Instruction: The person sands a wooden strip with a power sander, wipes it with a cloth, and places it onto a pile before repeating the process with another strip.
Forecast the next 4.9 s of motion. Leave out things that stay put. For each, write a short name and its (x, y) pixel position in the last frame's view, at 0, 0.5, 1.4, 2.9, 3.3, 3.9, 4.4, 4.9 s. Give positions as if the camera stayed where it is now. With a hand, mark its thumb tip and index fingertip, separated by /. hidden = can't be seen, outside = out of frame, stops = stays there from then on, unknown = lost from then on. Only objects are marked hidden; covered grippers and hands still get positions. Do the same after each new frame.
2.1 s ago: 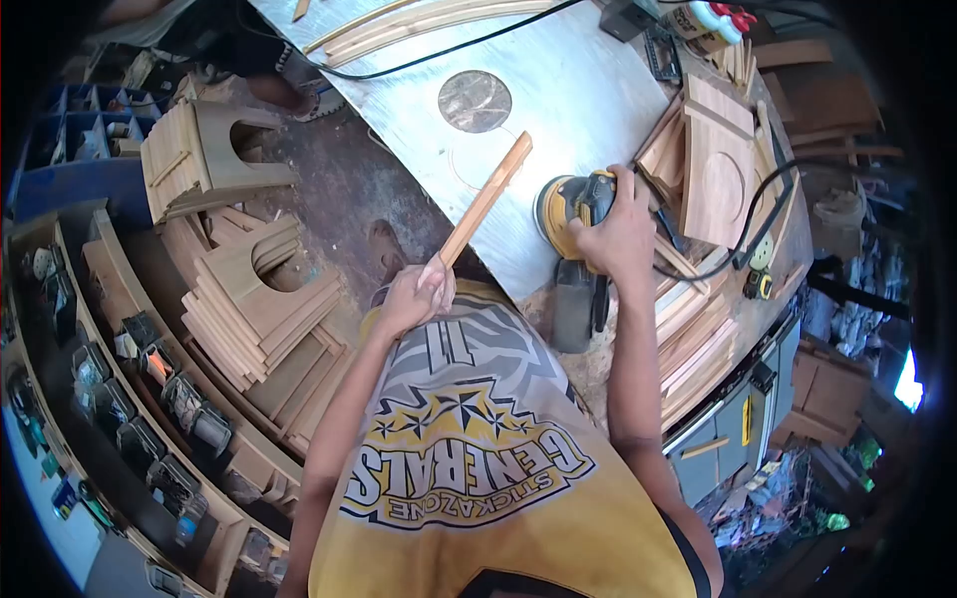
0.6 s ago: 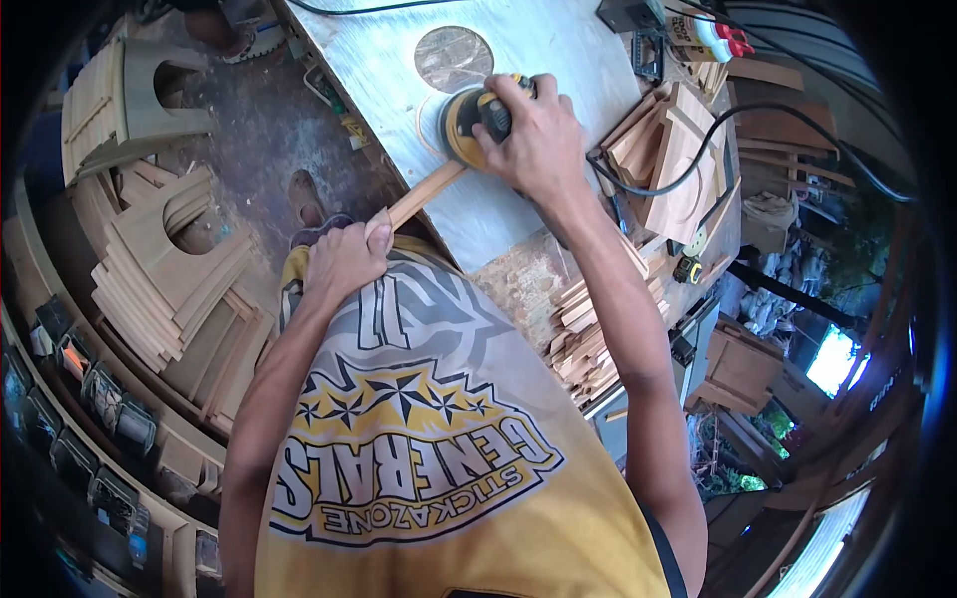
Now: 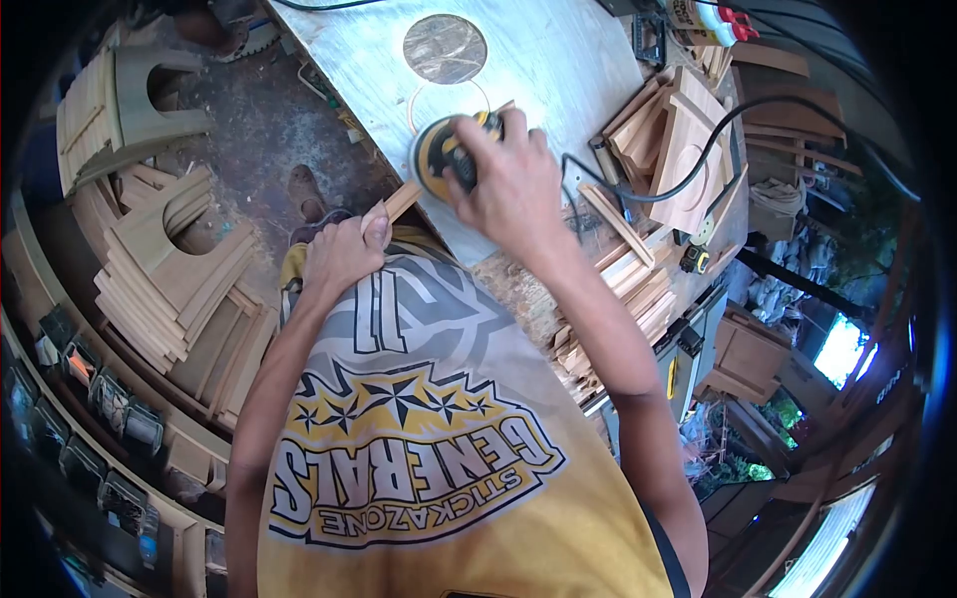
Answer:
yellow and black power sander: (461, 155) (573, 91) (444, 180) (573, 81) (582, 97) stops
thin wooden strip: (419, 185) (430, 170) (409, 202) outside outside outside stops
small pinkish cloth: (377, 223) (368, 233) (371, 233) (227, 108) outside outside outside (386, 102)
left hand: (378, 218)/(360, 232) (375, 224)/(353, 237) (374, 223)/(356, 238) (205, 60)/(234, 98) outside unknown
right hand: (455, 167)/(456, 128) (573, 77)/(595, 39) (443, 193)/(441, 151) (537, 80)/(576, 51) (564, 82)/(602, 70) outside outside (342, 144)/(364, 157)

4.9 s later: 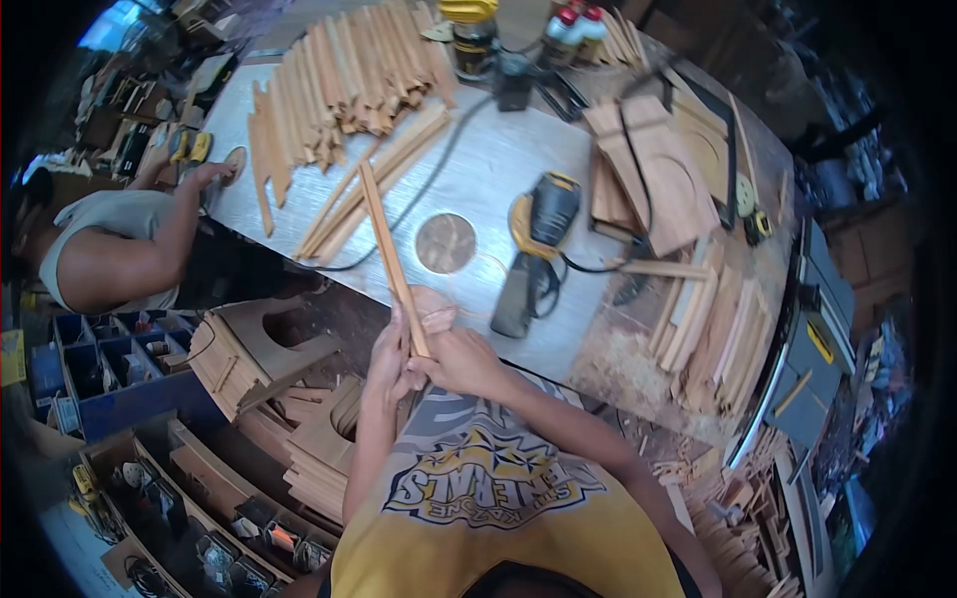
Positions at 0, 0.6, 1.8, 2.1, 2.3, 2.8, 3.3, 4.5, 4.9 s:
yellow and black power sander: (544, 221) (544, 221) (544, 221) (544, 221) (544, 221) (522, 233) (505, 296) (552, 302) (500, 370)
thin wooden strip: (392, 262) (410, 335) (471, 332) (485, 321) (482, 314) (467, 323) (481, 353) (498, 353) (501, 353)
small pinkish cloth: (426, 312) (452, 366) (477, 386) (493, 371) (491, 384) (474, 394) stops
left hand: (385, 308)/(420, 309) (423, 364)/(447, 344) (442, 386)/(468, 367) (483, 371)/(497, 372) (481, 370)/(489, 392) (460, 381)/(463, 378) (480, 400)/(465, 393) (471, 406)/(466, 396) (469, 399)/(460, 396)
right hand: (410, 359)/(430, 356) (454, 407)/(469, 404) (456, 440)/(476, 441) (483, 432)/(501, 429) (513, 284)/(523, 252) (520, 237)/(508, 180) (504, 305)/(481, 253) (543, 303)/(540, 258) (500, 395)/(480, 361)

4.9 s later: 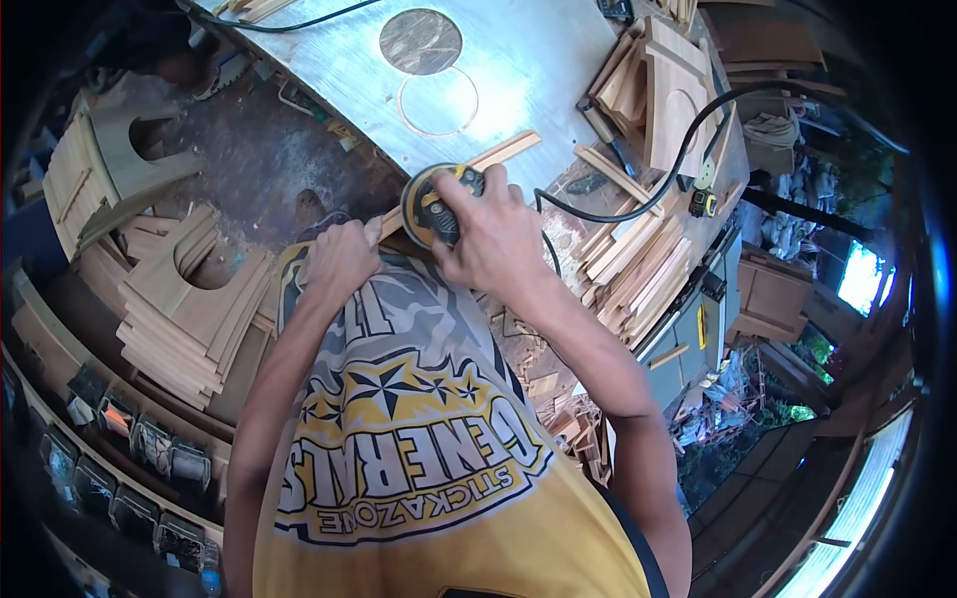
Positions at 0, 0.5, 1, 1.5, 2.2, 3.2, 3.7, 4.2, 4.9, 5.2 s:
yellow and black power sander: (446, 206) (440, 213) (433, 205) (450, 185) (533, 147) (506, 147) (496, 148) (535, 134) (535, 126) (540, 124)
thin wooden strip: (441, 188) (446, 183) (444, 169) (438, 178) (448, 192) (408, 210) (404, 195) (408, 184) (410, 177) (403, 176)
small pinkish cloth: (372, 230) (383, 218) (381, 211) (382, 210) (373, 232) (333, 260) (333, 251) (333, 246) (331, 238) (322, 243)
left hand: (371, 239)/(358, 233) (376, 233)/(363, 228) (373, 225)/(365, 222) (376, 220)/(366, 223) (375, 242)/(361, 236) (332, 261)/(319, 266) (334, 253)/(322, 256) (334, 251)/(321, 252) (337, 246)/(323, 241) (326, 250)/(312, 247)
right hand: (443, 237)/(439, 181) (439, 248)/(431, 190) (433, 239)/(418, 187) (449, 211)/(437, 161) (535, 146)/(551, 101) (507, 143)/(524, 94) (502, 147)/(516, 95) (542, 126)/(566, 77) (541, 119)/(568, 78) (553, 119)/(579, 74)

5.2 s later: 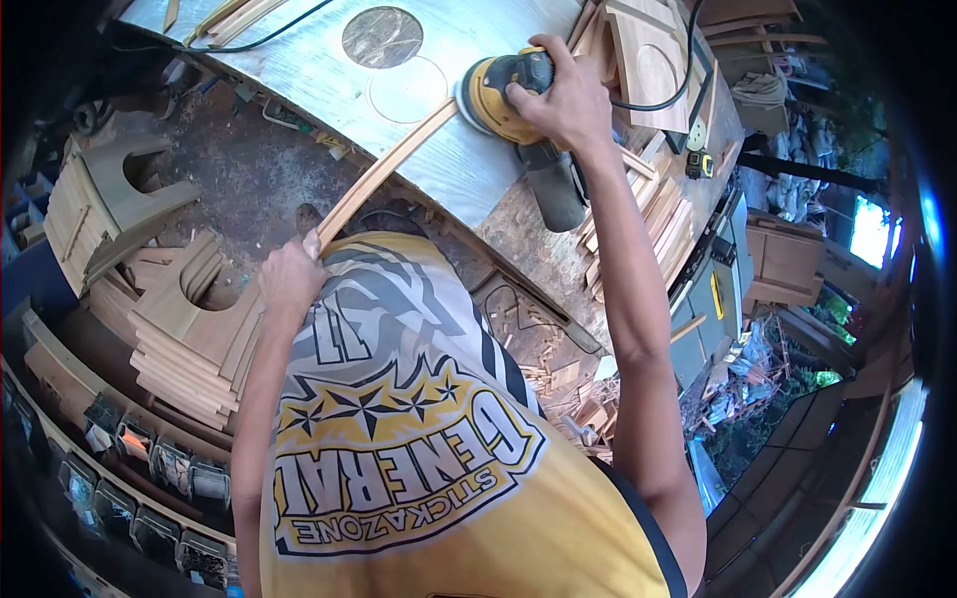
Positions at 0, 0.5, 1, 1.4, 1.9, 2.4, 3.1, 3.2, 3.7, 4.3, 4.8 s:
yellow and black power sander: (507, 94) (422, 149) (400, 161) (381, 170) (379, 163) (473, 59) (473, 24) (477, 23) (477, 41) (421, 41) (396, 37)
thin wooden strip: (383, 169) (379, 151) (388, 140) (391, 133) (397, 123) (380, 156) (298, 56) (303, 49) (313, 74) (359, 130) (352, 130)
small pinkish cloth: (311, 244) (330, 214) (346, 200) (352, 198) (357, 194) (326, 233) (215, 292) (218, 294) (251, 264) (317, 214) (317, 213)
left hand: (315, 250)/(302, 249) (330, 225)/(319, 222) (352, 217)/(331, 207) (366, 223)/(335, 208) (367, 219)/(342, 205) (334, 238)/(314, 237) (226, 267)/(202, 275) (226, 266)/(204, 272) (256, 248)/(236, 237) (322, 218)/(305, 219) (321, 222)/(306, 224)
right hand: (517, 85)/(536, 37) (425, 163)/(420, 109) (401, 184)/(385, 128) (388, 192)/(364, 141) (390, 183)/(364, 132) (471, 45)/outside (468, 12)/outside (471, 11)/outside (467, 29)/outside (418, 39)/outside (392, 32)/outside

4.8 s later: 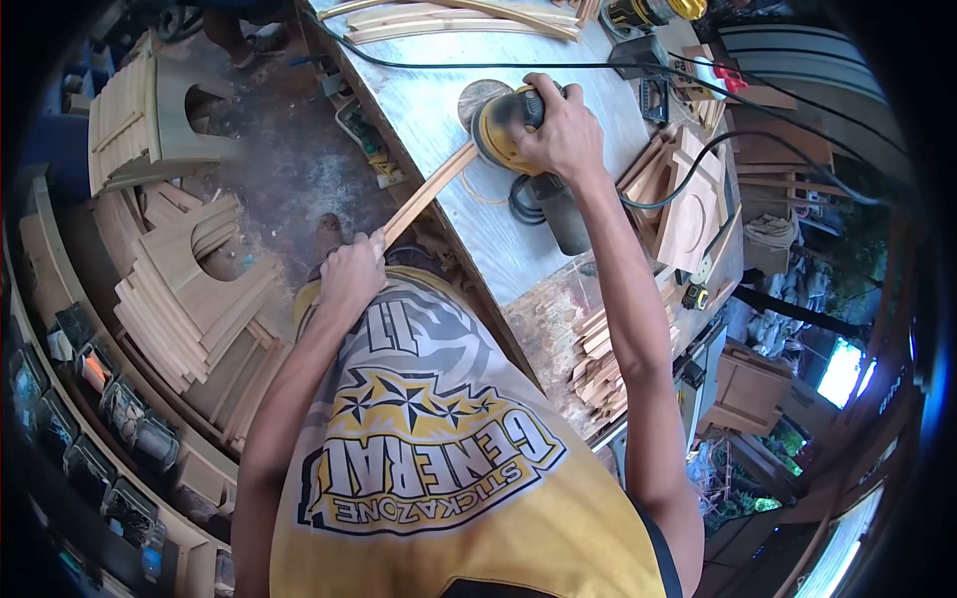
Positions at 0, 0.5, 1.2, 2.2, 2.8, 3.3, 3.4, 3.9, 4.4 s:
yellow and black power sander: (514, 127) (575, 132) (522, 174) (575, 151) (578, 159) (591, 174) (603, 178) stops
thin wooden strip: (435, 184) (426, 189) (447, 218) (488, 127) (515, 140) (514, 141) (486, 135) (482, 140) (452, 104)
small pinkish cloth: (377, 244) (353, 260) (384, 260) (269, 248) (311, 231) (358, 192) (350, 175) (350, 155) outside
left hand: (378, 254)/(362, 248) (360, 262)/(345, 255) (387, 262)/(371, 260) (277, 248)/(253, 236) (311, 256)/(286, 234) (354, 214)/(333, 197) (350, 187)/(329, 172) (369, 173)/(346, 134) outside
right hand: (514, 122)/(527, 76) (569, 124)/(586, 83) (524, 176)/(536, 131) (575, 131)/(602, 102) (575, 140)/(604, 108) (591, 141)/(635, 122) (606, 150)/(647, 135) (568, 170)/(619, 119) (571, 159)/(568, 151)

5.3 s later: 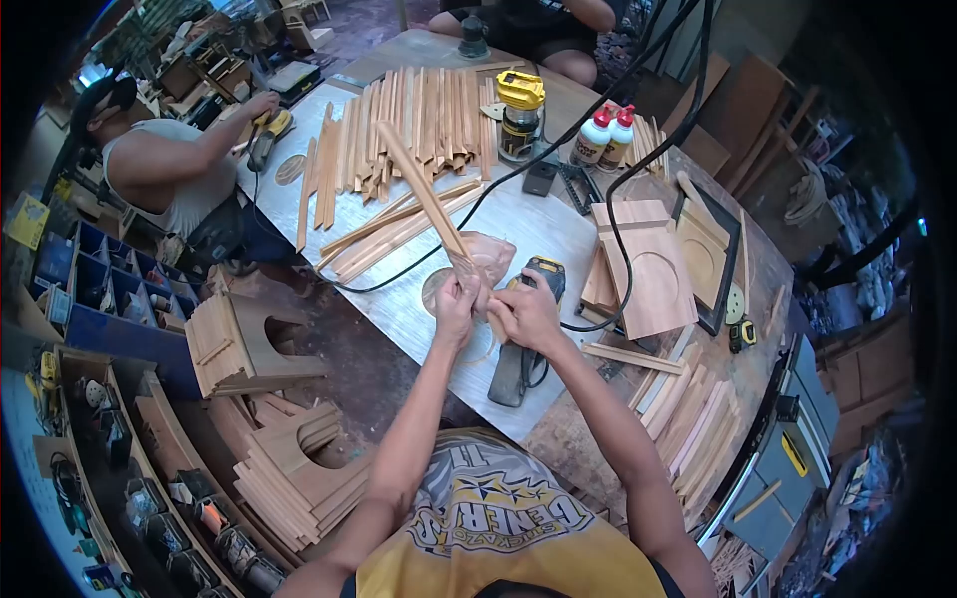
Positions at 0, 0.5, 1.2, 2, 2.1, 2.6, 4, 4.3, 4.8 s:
yellow and black power sander: (535, 299) (523, 286) (487, 343) (494, 369) (474, 386) (521, 364) (444, 398) (471, 378) (451, 394)
thin wooden strip: (437, 218) (428, 298) (462, 398) (458, 420) (459, 422) (460, 412) (445, 426) (447, 417) (446, 413)
small pinkish cloth: (484, 259) (436, 365) (439, 427) (439, 431) (442, 430) (435, 429) (434, 432) (431, 428) (433, 423)
left hand: (472, 273)/(472, 258) (420, 365)/(422, 360) (447, 434)/(432, 440) (439, 443)/(428, 439) (439, 443)/(429, 439) (433, 437)/(424, 438) (427, 441)/(423, 440) (425, 441)/(421, 438) (431, 436)/(421, 433)
right hand: (489, 301)/(488, 299) (512, 290)/(534, 246) (499, 346)/(483, 299) (496, 375)/(492, 342) (476, 398)/(467, 366) (520, 365)/(522, 330) (450, 415)/(436, 387) (475, 385)/(469, 356) (455, 407)/(444, 380)

